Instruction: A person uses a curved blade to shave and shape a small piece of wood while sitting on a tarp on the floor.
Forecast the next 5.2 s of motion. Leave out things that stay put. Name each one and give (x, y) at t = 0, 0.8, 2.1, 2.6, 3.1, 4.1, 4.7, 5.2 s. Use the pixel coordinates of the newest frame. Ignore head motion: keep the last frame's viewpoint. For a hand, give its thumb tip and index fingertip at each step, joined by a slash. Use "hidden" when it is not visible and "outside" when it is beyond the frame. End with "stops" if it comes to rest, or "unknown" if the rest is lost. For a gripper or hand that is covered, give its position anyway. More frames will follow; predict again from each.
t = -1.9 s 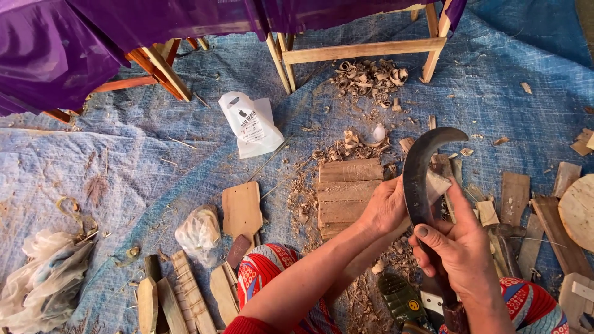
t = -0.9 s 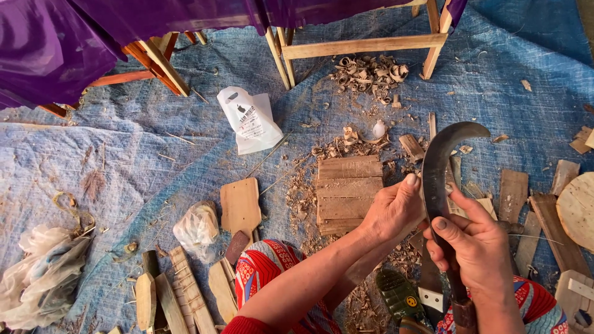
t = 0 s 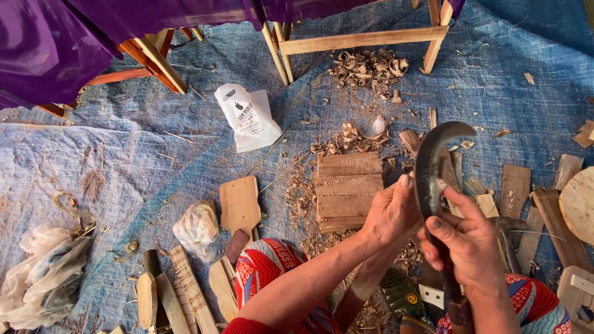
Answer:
curved billhook knife: (430, 200) (413, 203) (429, 202) (426, 206) (470, 198) (430, 222) (425, 244) (393, 266)
tapered piece of wood: (388, 250) (386, 253) (396, 244) (395, 248) (402, 251) (322, 166) (347, 164) (317, 176)
left hand: (409, 178)/(421, 205) (402, 174)/(424, 202) (414, 178)/(437, 201) (418, 179)/(422, 211) (428, 192)/(448, 218) (286, 119)/(333, 105) (316, 118)/(297, 81) (257, 141)/(263, 105)
right hand: (432, 225)/(441, 184) (419, 227)/(437, 183) (433, 229)/(456, 179) (432, 231)/(463, 181) (460, 226)/(468, 195) (428, 223)/(433, 200) (431, 263)/(427, 245) (407, 283)/(405, 281)

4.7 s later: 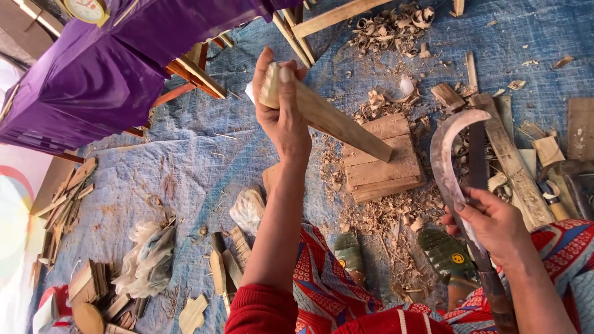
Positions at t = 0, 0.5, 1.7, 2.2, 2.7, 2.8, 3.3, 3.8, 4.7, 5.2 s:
curved billhook knife: (452, 193) (430, 224) (494, 175) (591, 250) (525, 223) (517, 217) (508, 199) (504, 193) (495, 179) (491, 176)
tapered piece of wood: (325, 115) (303, 131) (397, 167) (485, 155) (488, 192) (485, 191) (480, 179) (478, 177) (474, 170) (474, 167)
left hand: (282, 77)/(267, 51) (244, 109)/(249, 80) (423, 185)/(396, 139) (517, 181)/(494, 136) (510, 204)/(490, 183) (505, 206)/(493, 177) (502, 199)/(490, 163) (498, 195)/(486, 159) (495, 186)/(484, 155) (495, 183)/(486, 148)
right hand: (458, 211)/(455, 194) (445, 239)/(444, 238) (503, 180)/(459, 147) (579, 276)/(550, 198) (498, 243)/(492, 210) (492, 239)/(492, 239) (489, 222)/(485, 216) (484, 216)/(483, 215) (475, 208)/(474, 205) (470, 203)/(475, 207)

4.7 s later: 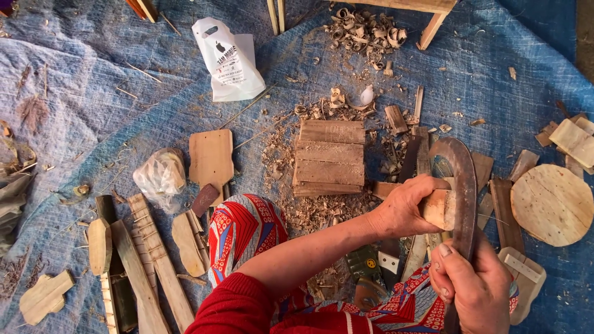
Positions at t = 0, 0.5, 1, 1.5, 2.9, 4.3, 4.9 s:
curved billhook knife: (465, 227) (465, 225) (462, 225) (466, 232) (456, 235) (454, 243) (458, 241)
tapered piece of wood: (434, 207) (435, 204) (434, 202) (437, 208) (433, 208) (420, 210) (418, 205)
left hand: (447, 225)/(447, 197) (447, 223)/(450, 191) (447, 223)/(449, 191) (450, 227)/(451, 197) (442, 229)/(446, 198) (433, 222)/(417, 206) (417, 216)/(415, 196)
right hand: (442, 248)/(440, 244) (441, 244)/(443, 248) (437, 247)/(437, 249) (437, 252)/(442, 253) (432, 260)/(444, 211) (430, 273)/(435, 234) (428, 263)/(437, 272)

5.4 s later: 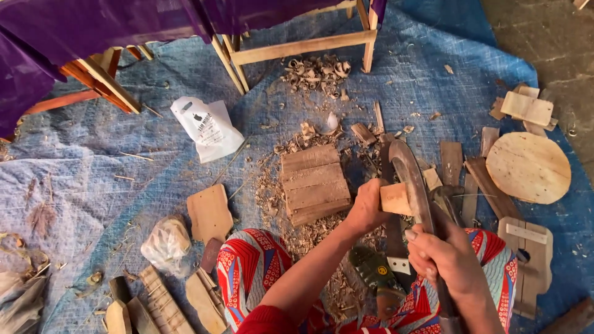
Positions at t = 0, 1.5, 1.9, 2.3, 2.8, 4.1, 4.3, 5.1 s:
curved billhook knife: (423, 213) (428, 214) (435, 216) (452, 239) (436, 226) (422, 176) (408, 173) (413, 180)
tapered piece of wood: (394, 199) (388, 198) (391, 199) (403, 210) (394, 203) (387, 161) (376, 166) (383, 163)
left hand: (394, 203)/(386, 190) (384, 211)/(376, 193) (385, 214)/(380, 185) (386, 208)/(386, 186) (387, 206)/(385, 186) (390, 178)/(381, 143) (376, 178)/(370, 148) (379, 177)/(377, 146)
right hand: (409, 238)/(414, 240) (412, 238)/(422, 246) (415, 236)/(425, 243) (428, 258)/(425, 242) (420, 244)/(433, 250) (399, 185)/(404, 197) (387, 170)/(401, 207) (396, 202)/(389, 172)

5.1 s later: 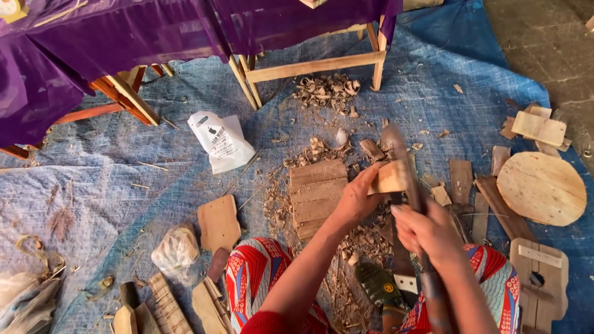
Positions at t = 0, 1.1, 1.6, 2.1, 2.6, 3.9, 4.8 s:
curved billhook knife: (413, 195) (401, 207) (408, 204) (401, 198) (411, 214) (393, 209) (387, 213)
tapered piece of wood: (387, 178) (379, 190) (385, 190) (380, 182) (385, 188) (377, 188) (365, 196)
left hand: (383, 193)/(381, 162) (372, 198)/(370, 175) (375, 202)/(372, 174) (380, 201)/(373, 170) (378, 198)/(376, 166) (378, 200)/(366, 170) (372, 208)/(355, 182)
right hand: (397, 216)/(390, 187) (386, 217)/(380, 203) (391, 215)/(384, 200) (383, 212)/(387, 219) (386, 223)/(386, 198) (379, 224)/(384, 194) (379, 236)/(374, 222)

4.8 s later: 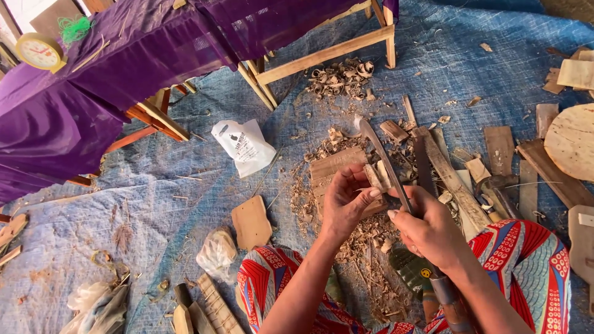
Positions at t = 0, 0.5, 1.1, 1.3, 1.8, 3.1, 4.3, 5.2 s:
left hand: (383, 190)/(364, 166) (385, 189)/(367, 166) (384, 190)/(368, 168) (387, 191)/(370, 169) (387, 191)/(370, 171) (388, 198)/(375, 176) stops
right hand: (394, 217)/(389, 204) (389, 215)/(385, 217) (392, 220)/(385, 219) (389, 217)/(390, 220) (388, 219)/(386, 224) stops

